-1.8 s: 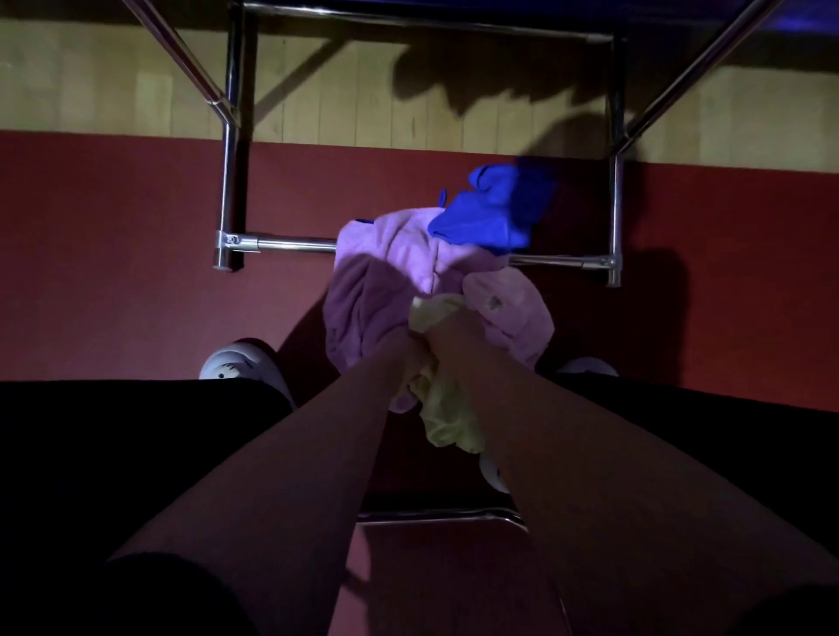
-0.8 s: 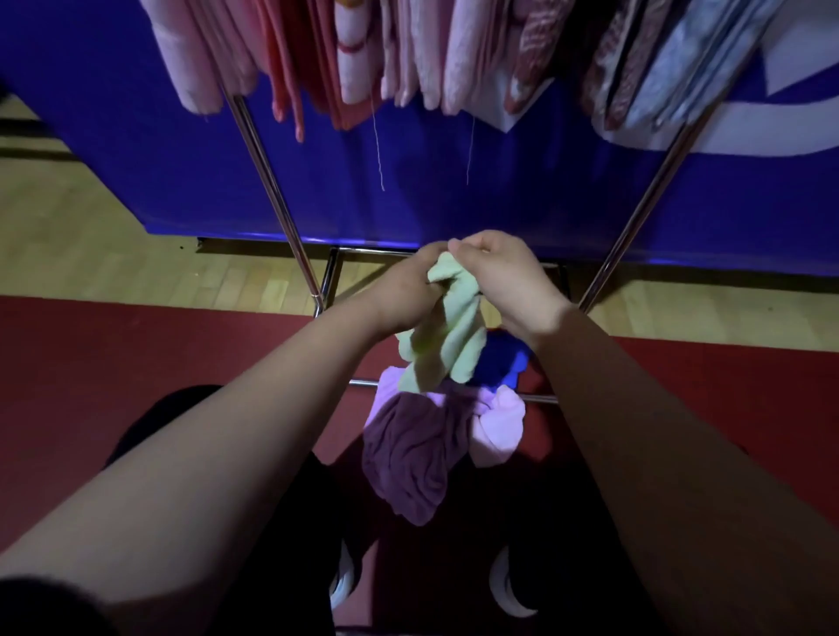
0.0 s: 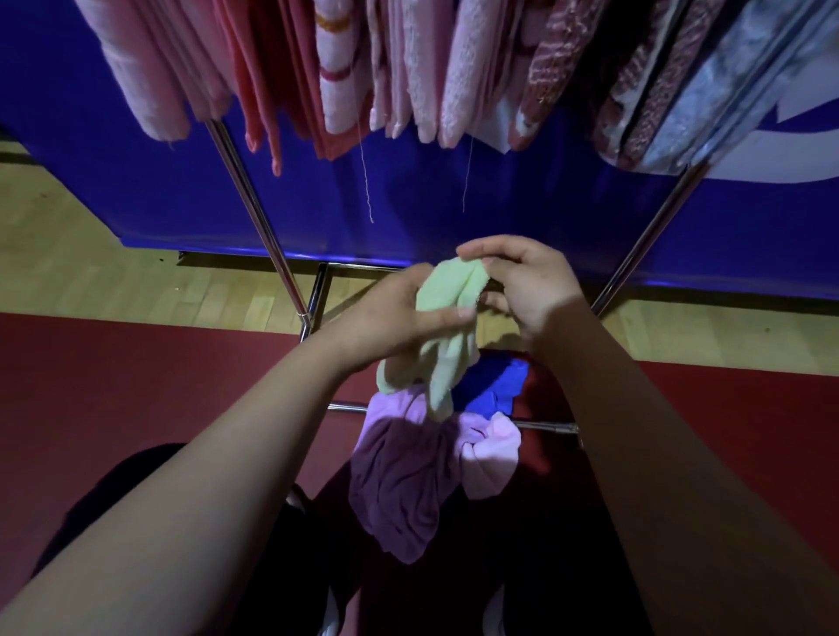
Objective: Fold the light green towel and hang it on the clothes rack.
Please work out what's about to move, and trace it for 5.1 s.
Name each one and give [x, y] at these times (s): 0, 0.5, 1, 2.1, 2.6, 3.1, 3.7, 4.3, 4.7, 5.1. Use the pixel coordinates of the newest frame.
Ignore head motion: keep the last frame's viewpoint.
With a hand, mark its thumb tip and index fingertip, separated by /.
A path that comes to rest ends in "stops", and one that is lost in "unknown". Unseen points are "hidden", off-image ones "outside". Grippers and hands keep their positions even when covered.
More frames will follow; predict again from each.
light green towel: [439, 336] [444, 333] [443, 348] [504, 325] [551, 366] [724, 290] [577, 299] [527, 373] [571, 520] [464, 516]
left hand: [471, 309]/[456, 301] [408, 280]/[401, 288] [460, 260]/[474, 236] [582, 98]/[548, 101] unknown
right hand: [484, 264]/[457, 257] [500, 299]/[487, 293] [458, 291]/[446, 213] [562, 49]/[590, 14] unknown

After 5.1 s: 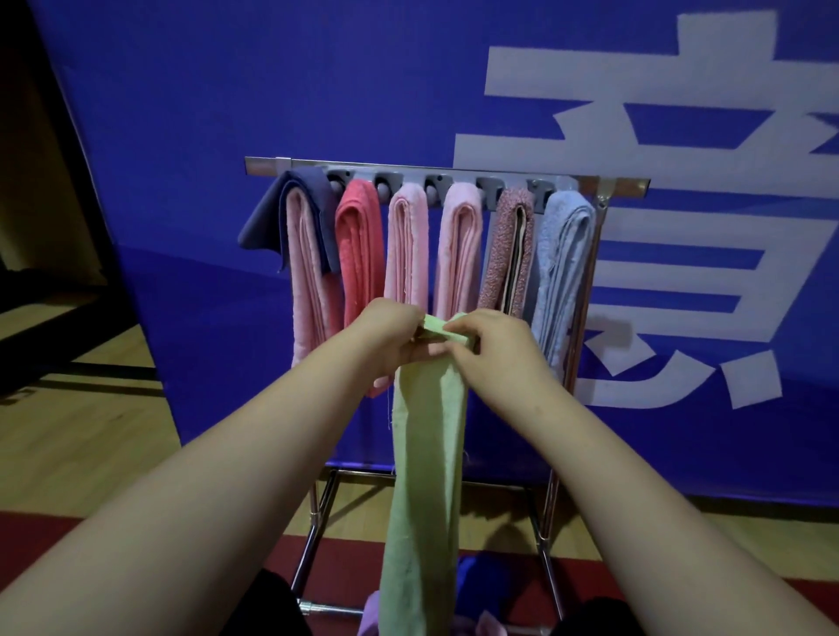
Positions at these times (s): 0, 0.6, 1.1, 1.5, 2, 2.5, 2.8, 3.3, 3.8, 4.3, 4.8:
light green towel: [426, 479] [459, 460] [438, 454] [422, 453] [435, 455] [420, 473] [428, 480] [450, 488] [412, 487] [437, 493] [459, 475]
left hand: [427, 328]/[432, 333] [390, 343]/[390, 344] [388, 322]/[374, 321] [389, 312]/[375, 312] [403, 302]/[386, 330] [413, 336]/[414, 323] [424, 354]/[451, 332] [429, 360]/[465, 349] [422, 361]/[459, 353] [424, 362]/[462, 342] [448, 355]/[437, 348]
right hand: [445, 338]/[443, 322] [498, 320]/[492, 321] [500, 333]/[493, 331] [493, 333]/[490, 326] [465, 347]/[461, 338] [467, 352]/[461, 345] [469, 346]/[466, 336] [465, 348]/[469, 334] [462, 357]/[456, 342] [458, 363]/[465, 360] [475, 342]/[476, 336]

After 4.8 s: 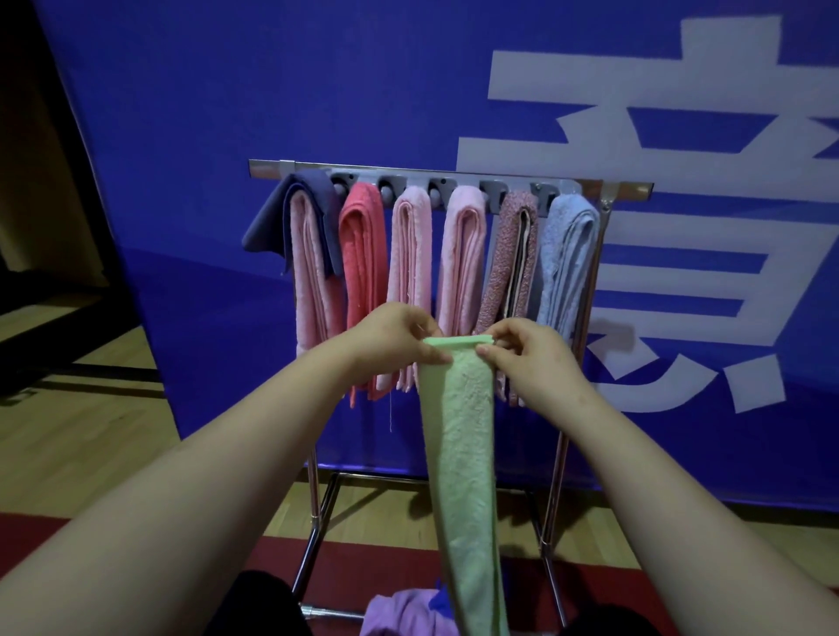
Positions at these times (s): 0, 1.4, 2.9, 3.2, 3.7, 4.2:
light green towel: [463, 479] [437, 471] [409, 397] [415, 431] [429, 459] [428, 434]
left hand: [452, 358]/[441, 351] [453, 325]/[431, 313] [397, 334]/[400, 317] [412, 328]/[414, 318] [440, 334]/[436, 325] [406, 351]/[397, 332]
right hand: [479, 345]/[480, 340] [455, 356]/[441, 350] [450, 366]/[437, 373] [427, 382]/[439, 371] [441, 354]/[426, 342] [441, 345]/[432, 308]

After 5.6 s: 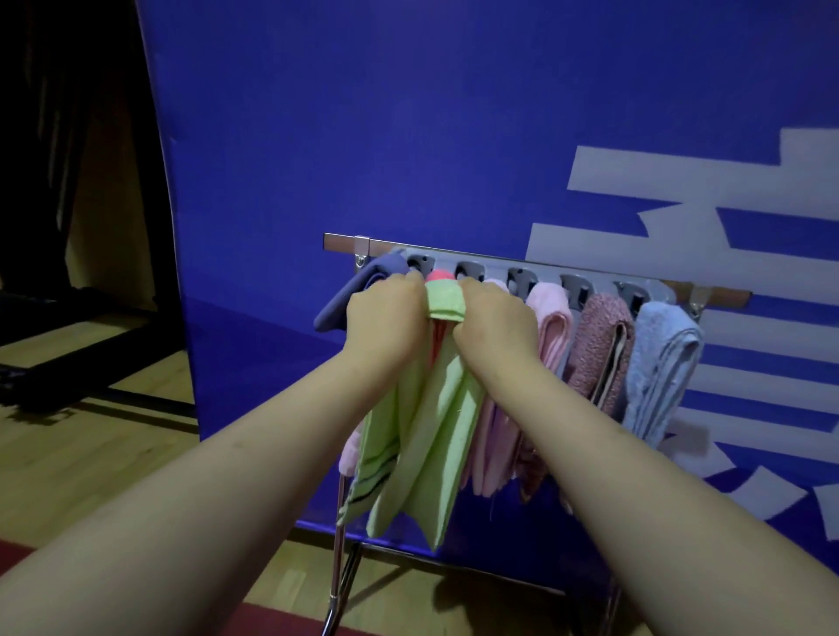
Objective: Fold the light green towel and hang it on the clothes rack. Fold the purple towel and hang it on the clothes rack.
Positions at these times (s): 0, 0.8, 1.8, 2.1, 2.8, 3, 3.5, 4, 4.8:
light green towel: [426, 413] [416, 379] [430, 360] [426, 357] [426, 347] [424, 342] [430, 351] [427, 366] [430, 375]
left hand: [394, 301]/[407, 290] [405, 294]/[420, 277] [401, 359]/[399, 360] [414, 366]/[411, 365] [412, 416]/[414, 409] [387, 415]/[378, 399] [429, 447]/[426, 432] [412, 505]/[408, 486] outside
right hand: [478, 315]/[465, 288] [474, 285]/[466, 270] [464, 334]/[462, 322] [446, 354]/[464, 305] [449, 410]/[447, 385] [456, 422]/[455, 396] [438, 458]/[436, 446] [432, 496]/[432, 482] outside

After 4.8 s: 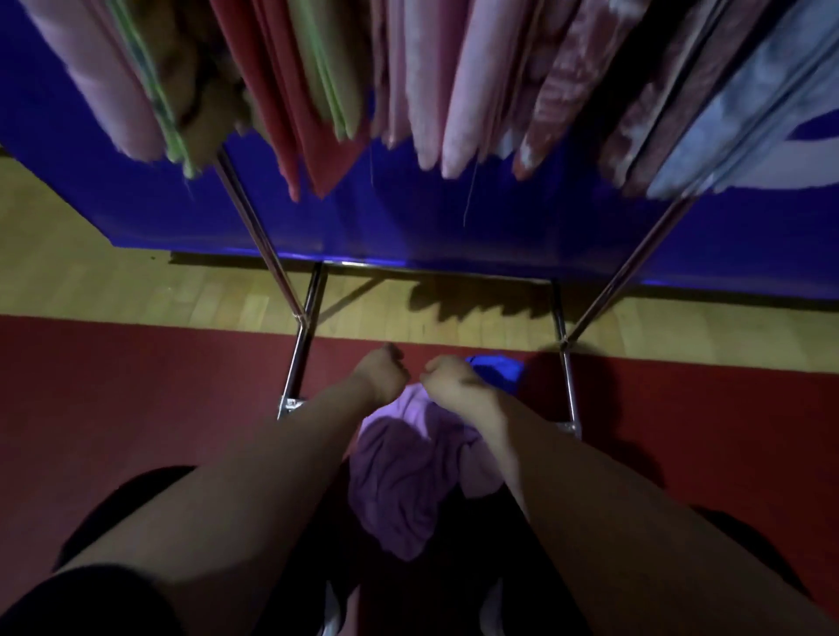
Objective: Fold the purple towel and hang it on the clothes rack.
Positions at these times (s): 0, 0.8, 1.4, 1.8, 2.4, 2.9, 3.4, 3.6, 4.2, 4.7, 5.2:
purple towel: [404, 469] [416, 450] [423, 440] outside hidden hidden hidden hidden hidden hidden hidden

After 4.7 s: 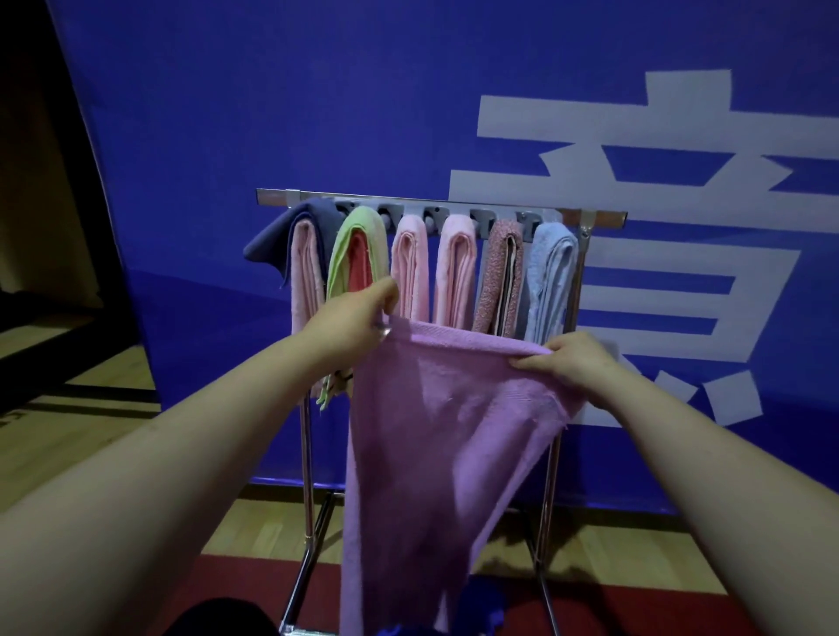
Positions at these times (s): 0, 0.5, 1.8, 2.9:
purple towel: [433, 459] [458, 484] [418, 510] [438, 496]
left hand: [379, 326]/[384, 316] [402, 372]/[425, 375] [456, 364]/[438, 374] [395, 358]/[380, 364]
right hand: [506, 361]/[546, 373] [487, 352]/[489, 364] [442, 384]/[436, 375] [501, 372]/[497, 366]

